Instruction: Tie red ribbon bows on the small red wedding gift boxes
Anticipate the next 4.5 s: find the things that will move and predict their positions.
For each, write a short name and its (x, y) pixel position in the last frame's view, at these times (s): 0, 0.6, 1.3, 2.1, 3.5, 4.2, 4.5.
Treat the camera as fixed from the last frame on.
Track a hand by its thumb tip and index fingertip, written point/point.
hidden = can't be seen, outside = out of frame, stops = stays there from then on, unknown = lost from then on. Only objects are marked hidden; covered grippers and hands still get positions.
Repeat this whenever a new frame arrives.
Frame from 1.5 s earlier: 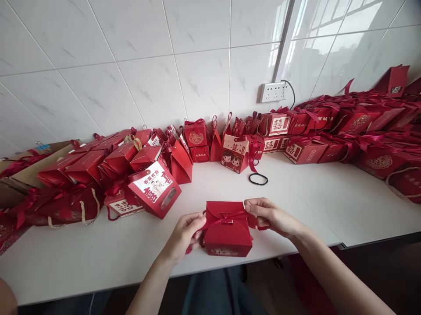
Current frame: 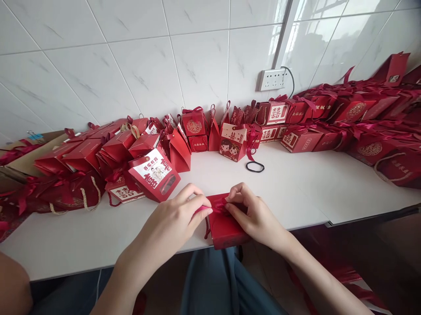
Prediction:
red gift box with ribbon and red cord handles: (227, 222) (229, 221) (230, 220) (236, 225) (235, 219) stops
left hand: (209, 208)/(208, 213) (229, 190)/(227, 193) (219, 205)/(221, 209) (227, 205)/(234, 219) (219, 205)/(223, 211) (213, 219)/(214, 230) (214, 214)/(215, 226)
right hand: (229, 204)/(231, 203) (228, 206)/(223, 214) (230, 205)/(229, 205) (242, 204)/(240, 208) (252, 209)/(245, 209) (272, 212)/(266, 212) (249, 208)/(264, 229)

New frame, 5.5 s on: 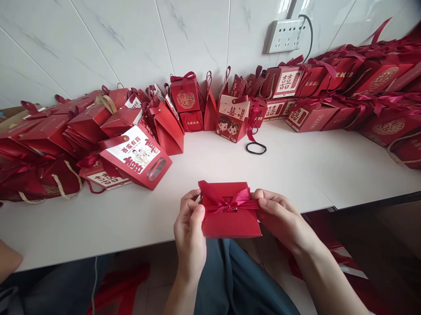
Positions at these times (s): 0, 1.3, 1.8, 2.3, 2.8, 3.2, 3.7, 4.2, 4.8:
red gift box with ribbon and red cord handles: (230, 210) (231, 212) (233, 210) (232, 211) (229, 210) (228, 209) (230, 210) (228, 209) (206, 194)
left hand: (200, 204)/(201, 221) (204, 214)/(229, 203) (205, 215)/(231, 203) (204, 215)/(234, 202) (204, 214)/(216, 190) (202, 210)/(194, 230) (198, 209)/(195, 228) (194, 209)/(192, 227) (159, 205)/(156, 193)
right hand: (256, 197)/(265, 214) (236, 166)/(238, 179) (252, 172)/(257, 184) (233, 167)/(239, 171) (243, 203)/(264, 226) (250, 200)/(262, 217) (254, 197)/(266, 215) (259, 199)/(266, 216) (279, 204)/(271, 230)

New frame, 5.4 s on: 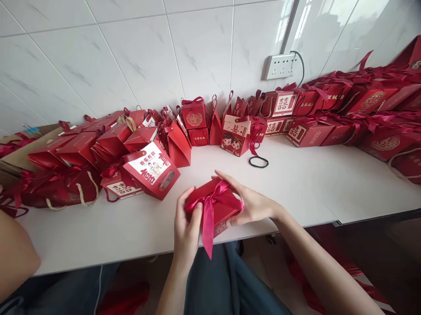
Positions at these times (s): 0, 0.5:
red gift box with ribbon and red cord handles: (214, 207) (237, 212)
left hand: (200, 199)/(194, 188) (231, 247)/(235, 249)
right hand: (226, 226)/(216, 169) (244, 227)/(270, 193)

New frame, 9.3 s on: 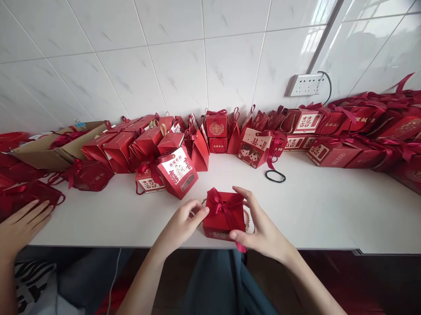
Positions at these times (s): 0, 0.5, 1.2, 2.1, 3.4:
left hand: (209, 206)/(201, 218) (203, 213)/(193, 228) (210, 199)/(208, 203) (205, 210)/(200, 227) (199, 201)/(203, 219)
right hand: (228, 228)/(233, 189) (228, 232)/(230, 192) (249, 200)/(242, 193) (238, 204)/(251, 219) (258, 201)/(251, 212)

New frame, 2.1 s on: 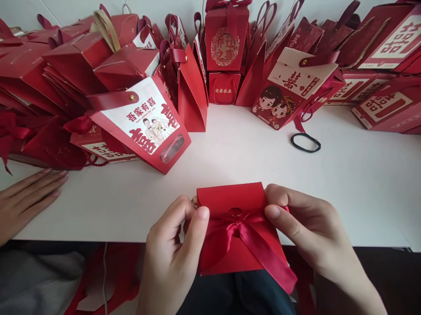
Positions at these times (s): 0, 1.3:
left hand: (199, 208)/(190, 241) (186, 196)/(196, 222)
right hand: (265, 205)/(287, 231) (318, 209)/(279, 210)

